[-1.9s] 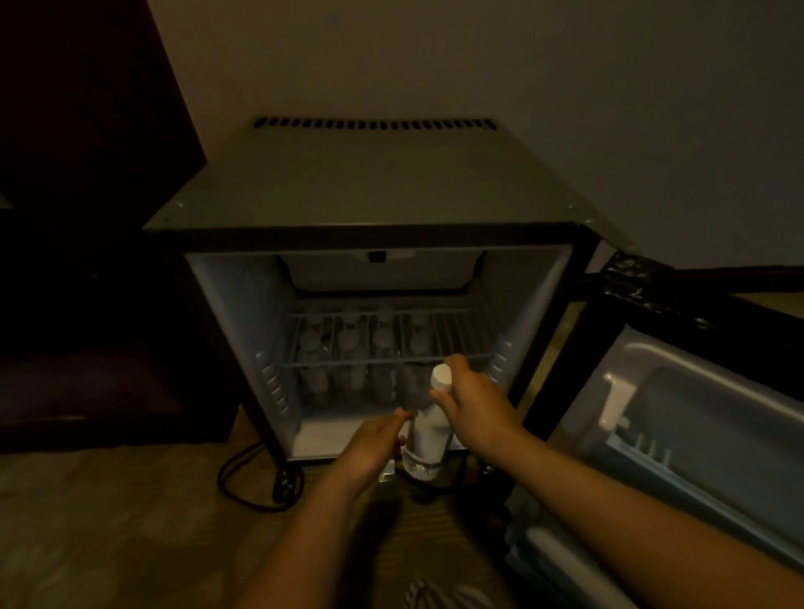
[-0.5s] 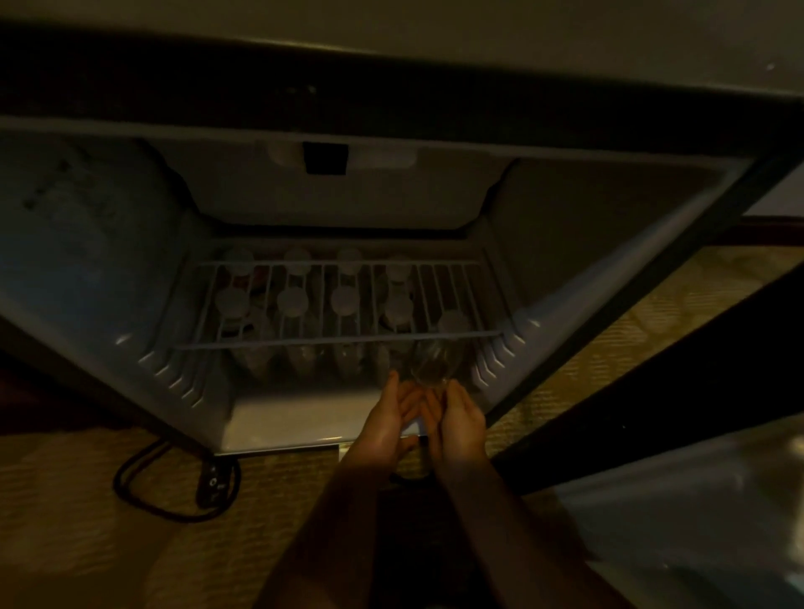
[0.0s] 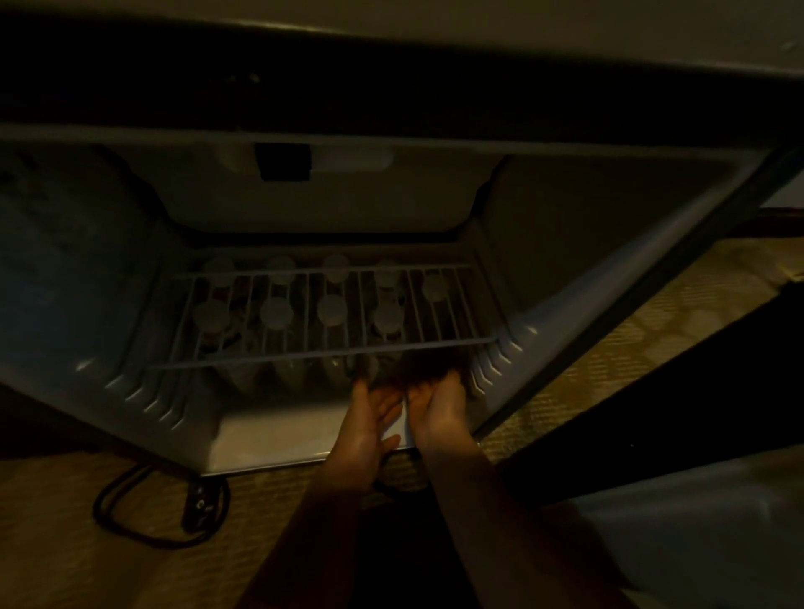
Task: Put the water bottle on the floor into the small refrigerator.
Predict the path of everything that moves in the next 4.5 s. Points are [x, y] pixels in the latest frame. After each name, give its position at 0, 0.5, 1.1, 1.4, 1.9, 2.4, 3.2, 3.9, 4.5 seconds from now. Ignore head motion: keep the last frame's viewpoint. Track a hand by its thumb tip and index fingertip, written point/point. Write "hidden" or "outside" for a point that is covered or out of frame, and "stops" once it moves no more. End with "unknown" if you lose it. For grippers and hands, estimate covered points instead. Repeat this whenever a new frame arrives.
clear water bottle with white cap: [429, 329] [429, 299] stops
left hand: [364, 371]/[400, 375] [369, 377]/[401, 401] [393, 438]/[394, 467] unknown

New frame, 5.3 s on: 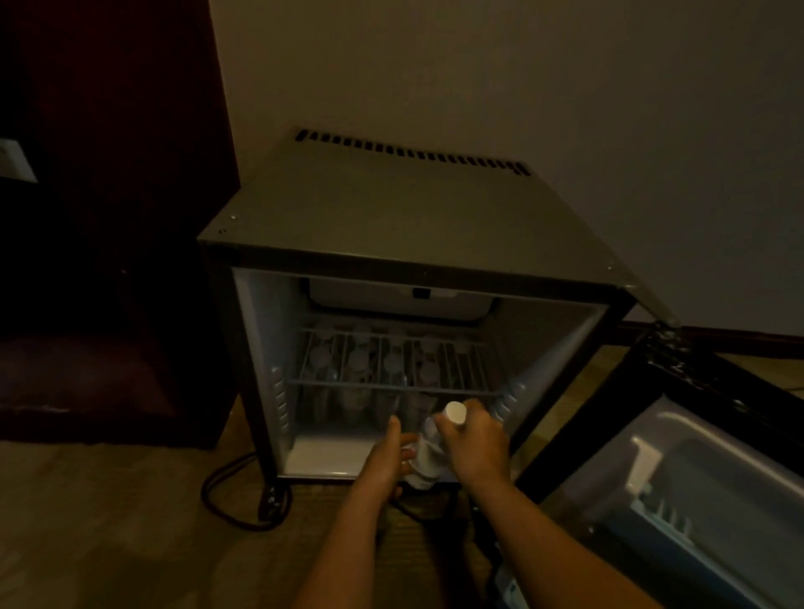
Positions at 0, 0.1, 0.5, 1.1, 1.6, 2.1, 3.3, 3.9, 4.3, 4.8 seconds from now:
clear water bottle with white cap: [433, 448] [432, 449] [440, 431] [448, 415] [457, 389] [441, 402] stops
left hand: [395, 418]/[421, 438] [399, 422]/[425, 441] [412, 429]/[433, 440] [406, 432]/[433, 442] [407, 415]/[444, 417] [414, 423]/[434, 442] outside outside outside outside
right hand: [439, 409]/[454, 412] [438, 416]/[452, 420] [443, 412]/[454, 414] [442, 432]/[447, 421] [463, 421]/[451, 417] [456, 444]/[446, 441] outside outside outside outside

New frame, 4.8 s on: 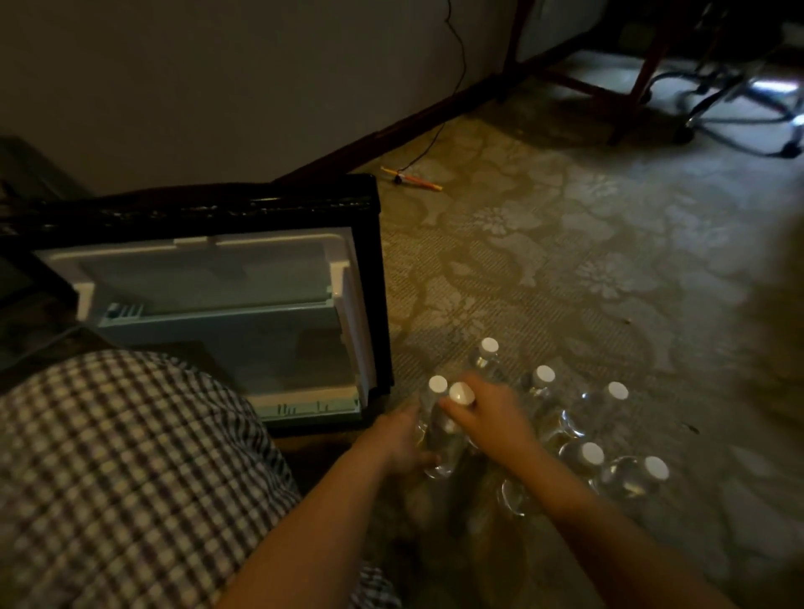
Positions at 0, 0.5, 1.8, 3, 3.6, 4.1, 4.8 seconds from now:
clear water bottle with white cap: [447, 433] [301, 291] outside outside outside stops
left hand: [442, 455]/[431, 401] [359, 314]/[343, 261] outside outside outside [25, 313]/[60, 294] [400, 397]/[404, 398]
right hand: [440, 395]/[451, 395] [281, 208]/[325, 220] outside outside outside [114, 295]/[105, 274] [441, 393]/[435, 371]

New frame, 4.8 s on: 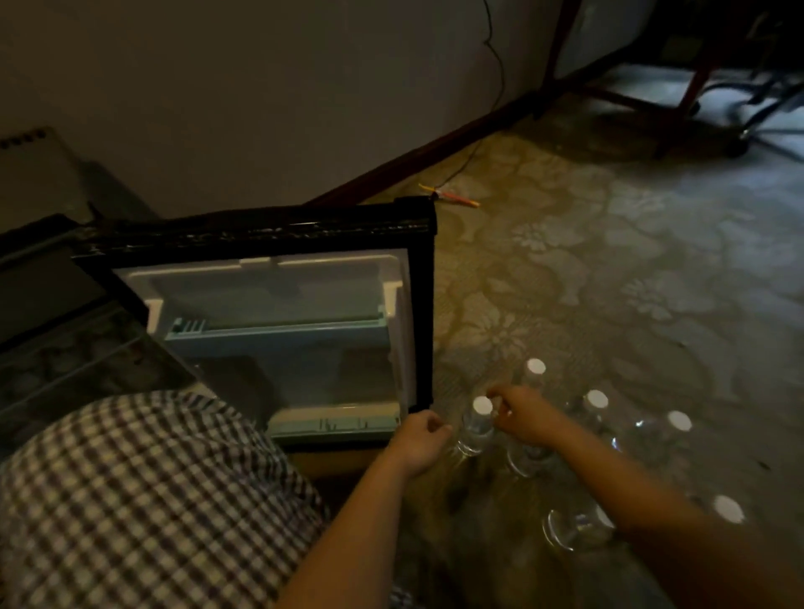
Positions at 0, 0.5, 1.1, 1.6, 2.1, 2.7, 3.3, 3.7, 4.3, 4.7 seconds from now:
clear water bottle with white cap: [475, 428] [474, 431] [461, 373] [238, 246] outside outside outside outside outside outside
left hand: [453, 423]/[455, 424] [465, 444]/[451, 426] [484, 394]/[470, 349] [259, 257]/[241, 220] outside outside outside outside outside outside
right hand: [492, 421]/[485, 397] [469, 412]/[476, 401] [442, 328]/[453, 326] [152, 158]/[159, 115] outside outside outside outside outside outside/[18, 380]

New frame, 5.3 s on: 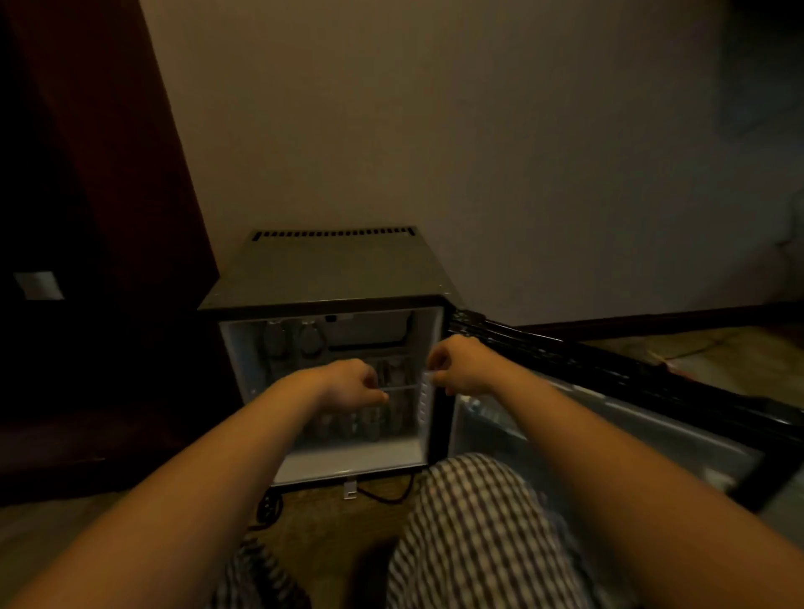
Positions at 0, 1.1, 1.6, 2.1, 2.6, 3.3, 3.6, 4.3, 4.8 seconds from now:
clear water bottle with white cap: hidden outside outside outside [655, 386] [332, 356] [339, 359] [345, 340] [343, 345]
left hand: [386, 394]/[377, 393] outside outside outside [612, 418]/[597, 320] [354, 377]/[350, 344] [334, 384]/[330, 373] [343, 368]/[347, 366] [343, 377]/[343, 368]
right hand: [429, 378]/[427, 374] outside outside outside [595, 304]/[604, 290] [330, 355]/[339, 317] [334, 370]/[343, 328] [349, 358]/[357, 340] [343, 380]/[352, 371]

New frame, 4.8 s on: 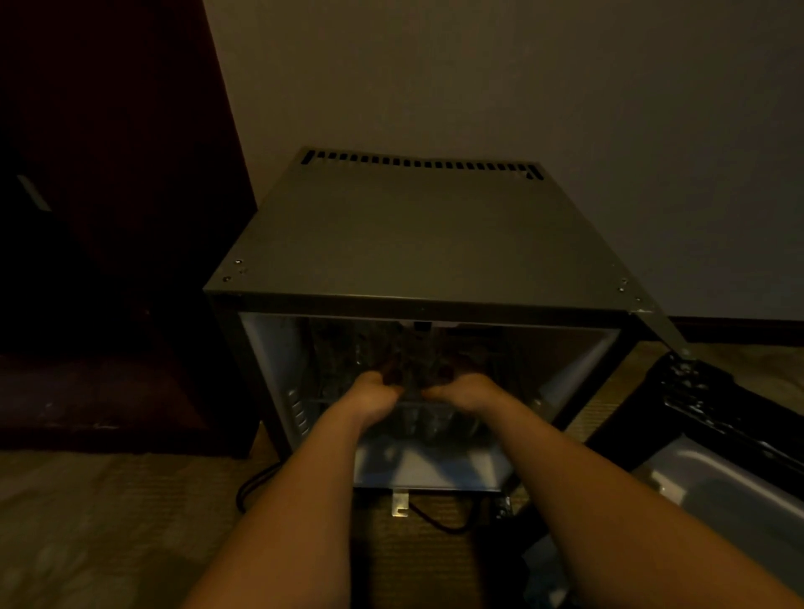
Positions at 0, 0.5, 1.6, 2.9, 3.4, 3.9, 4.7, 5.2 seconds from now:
labelled water bottle with white cap: hidden hidden hidden hidden hidden hidden [518, 430] [481, 369]
left hand: [412, 390]/[410, 371] [407, 400]/[407, 391] outside unknown
right hand: [410, 391]/[421, 373] [432, 396]/[434, 392] outside unknown

